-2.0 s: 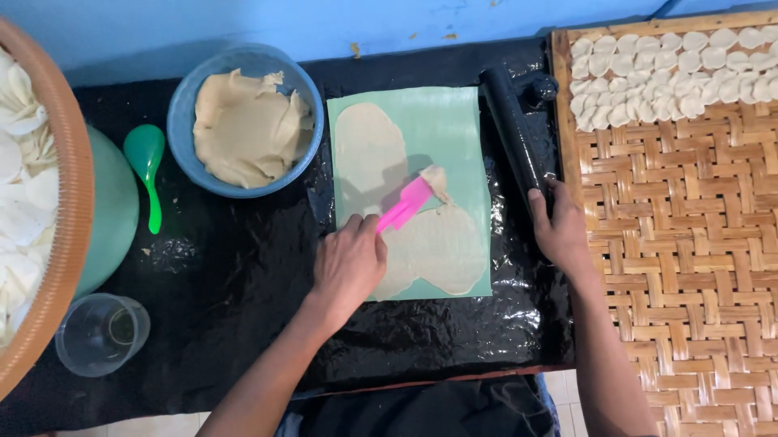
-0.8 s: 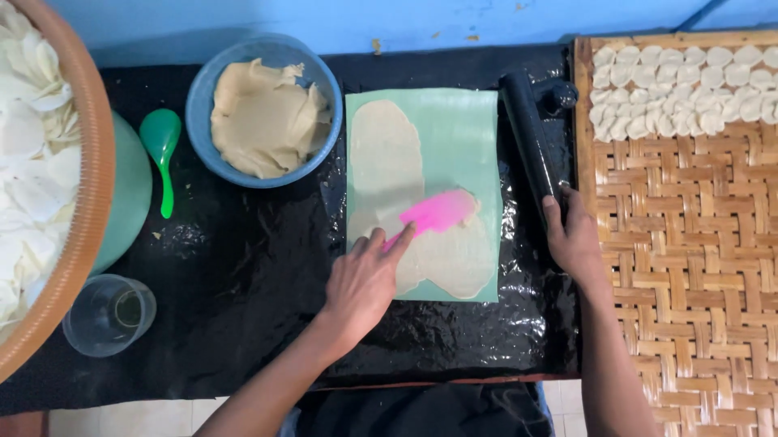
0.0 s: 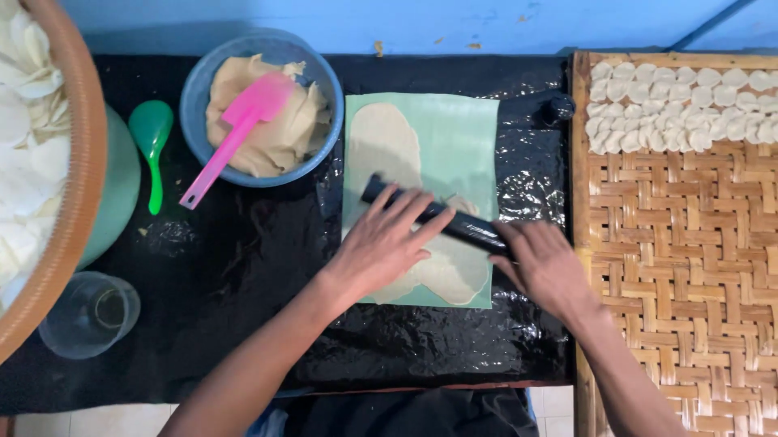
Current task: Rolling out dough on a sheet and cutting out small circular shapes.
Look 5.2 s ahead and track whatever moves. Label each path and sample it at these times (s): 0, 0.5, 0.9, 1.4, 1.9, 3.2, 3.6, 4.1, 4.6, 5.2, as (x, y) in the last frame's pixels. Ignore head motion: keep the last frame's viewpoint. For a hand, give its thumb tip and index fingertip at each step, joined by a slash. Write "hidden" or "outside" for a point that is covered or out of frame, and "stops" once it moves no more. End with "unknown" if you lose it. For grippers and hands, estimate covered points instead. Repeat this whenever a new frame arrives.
black rolling pin: (450, 223) (428, 199) (444, 232) (444, 227) (444, 203) (450, 261) (446, 245) (444, 223) (444, 215) (440, 268)
left hand: (427, 247)/(451, 202) (397, 222)/(397, 187) (409, 247)/(418, 216) (422, 243)/(424, 203) (441, 176)/(415, 139) (406, 278)/(442, 253) (418, 260)/(428, 232) (436, 224)/(419, 179) (432, 231)/(423, 199) (408, 287)/(425, 259)
right hand: (492, 256)/(504, 218) (499, 289)/(510, 275) (488, 307)/(495, 282) (492, 231)/(499, 196) (497, 164)/(518, 140) (500, 279)/(517, 252) (495, 261)/(511, 231) (492, 215)/(499, 180) (496, 202)/(516, 168) (494, 287)/(505, 267)

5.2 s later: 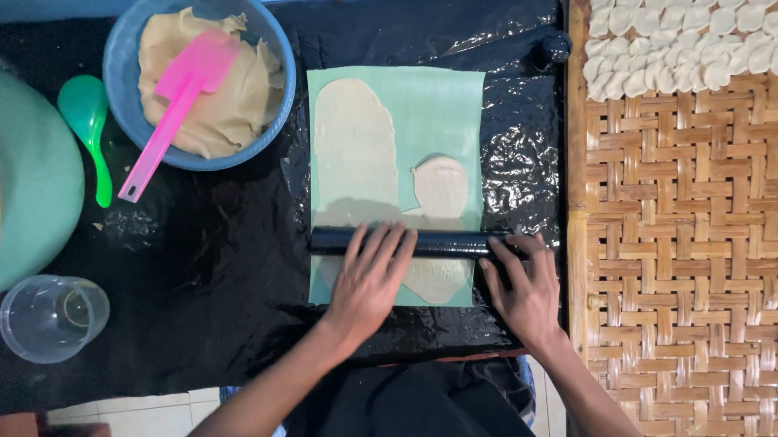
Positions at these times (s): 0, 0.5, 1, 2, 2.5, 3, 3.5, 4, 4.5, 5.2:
black rolling pin: (425, 244) (422, 215) (421, 230) (416, 178) (419, 209) (413, 227) (413, 178) (411, 172) (413, 209) (420, 198)
green sheet with dough: (394, 186) (394, 186) (394, 186) (394, 186) (397, 216) stops
left hand: (393, 265)/(409, 235) (440, 207)/(406, 158) (428, 239)/(411, 186) (426, 126)/(397, 77) (416, 228)/(417, 190) (393, 259)/(408, 221) (428, 147)/(410, 101) (413, 196)/(411, 154) (418, 227)/(409, 190) (429, 182)/(413, 131)
right hand: (484, 261)/(495, 240) (473, 205)/(494, 162) (470, 233)/(498, 188) (463, 109)/(484, 60) (475, 142)/(471, 95) (477, 247)/(478, 211) (470, 143)/(485, 98) (462, 109)/(461, 97) (474, 201)/(486, 176) (470, 186)/(492, 143)

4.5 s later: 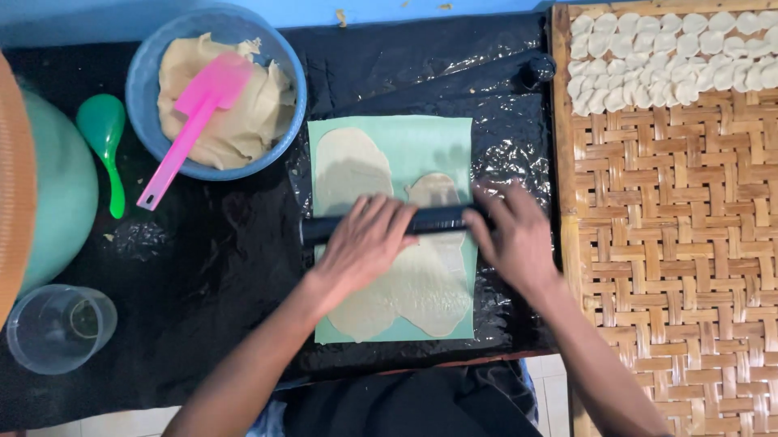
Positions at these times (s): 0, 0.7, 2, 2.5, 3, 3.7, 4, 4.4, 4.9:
black rolling pin: (411, 222) (417, 213) (419, 176) (416, 157) (415, 192) (418, 161) (419, 139) (422, 127) (417, 185)
left hand: (416, 239)/(407, 204) (425, 197)/(410, 149) (427, 156)/(403, 108) (422, 168)/(413, 128) (408, 211)/(406, 176) (425, 141)/(411, 93) (421, 119)/(405, 81) (410, 148)/(422, 107) (407, 209)/(404, 176)
right hand: (469, 213)/(479, 190) (465, 200)/(484, 160) (462, 155)/(478, 116) (494, 78)/(514, 64) (477, 190)/(488, 171) (467, 144)/(480, 108) (487, 91)/(507, 76) (513, 59)/(503, 62) (460, 198)/(467, 173)

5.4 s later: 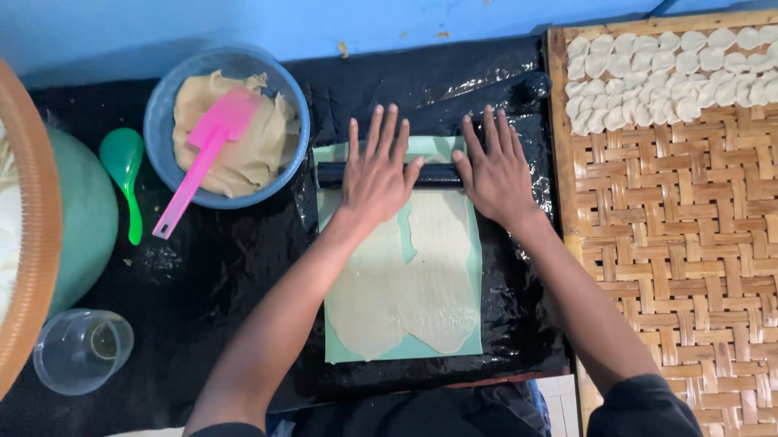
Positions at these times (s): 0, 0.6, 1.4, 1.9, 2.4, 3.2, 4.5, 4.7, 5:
black rolling pin: (421, 176) (420, 151) (396, 140) (422, 276) (417, 277) (408, 246) (403, 159) (401, 149) (405, 142)
left hand: (422, 157)/(404, 117) (411, 110)/(395, 97) (382, 179)/(362, 142) (411, 292)/(405, 261) (415, 289)/(395, 243) (416, 283)/(397, 243) (418, 152)/(388, 111) (415, 145)/(389, 105) (399, 164)/(393, 126)
right hand: (458, 153)/(471, 115) (481, 76)/(495, 80) (510, 111)/(521, 95) (490, 170)/(489, 155) (462, 288)/(467, 251) (457, 266)/(466, 227) (447, 145)/(459, 105) (442, 114)/(462, 82) (459, 85)/(475, 64)

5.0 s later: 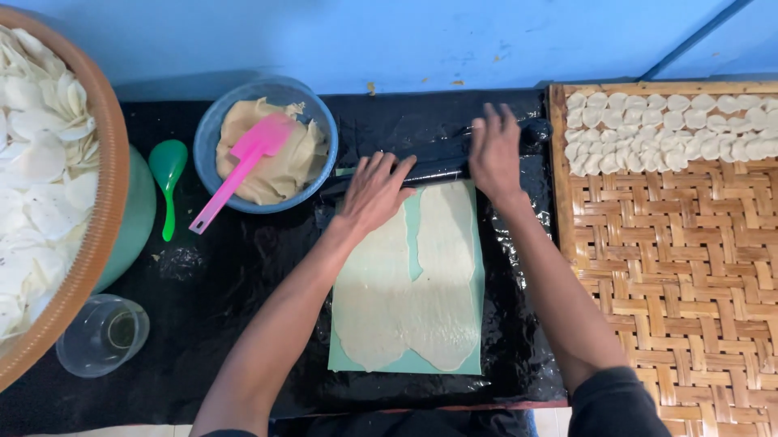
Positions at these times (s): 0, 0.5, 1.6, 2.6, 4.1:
pink spatula: (244, 166) (244, 166) (249, 132) (304, 129) (438, 186)
black rolling pin: (419, 171) (367, 189) (328, 221) stops
green sheet with dough: (408, 267) (411, 260) (441, 241) stops
left hand: (412, 190)/(410, 156) (371, 212)/(348, 191) (241, 159)/(236, 147) (291, 144)/(285, 150) (421, 235)/(428, 193)
right hand: (472, 125)/(487, 108) (485, 170)/(484, 170) (357, 154)/(363, 138) (331, 145)/(337, 130) (519, 171)/(534, 152)

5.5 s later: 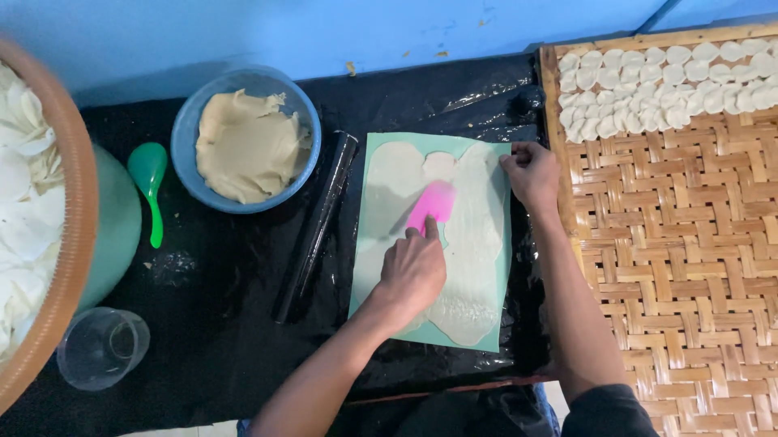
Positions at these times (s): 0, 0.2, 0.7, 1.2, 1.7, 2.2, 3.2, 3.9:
pink spatula: (428, 211) (431, 187) (434, 200) (317, 147) (269, 143) (268, 144) (275, 150) (277, 149)
left hand: (423, 255)/(423, 213) (427, 236)/(426, 189) (430, 253)/(430, 201) (297, 201)/(293, 177) (241, 151)/(238, 149) (255, 146)/(249, 155) (257, 166)/(251, 172) (255, 159)/(252, 176)

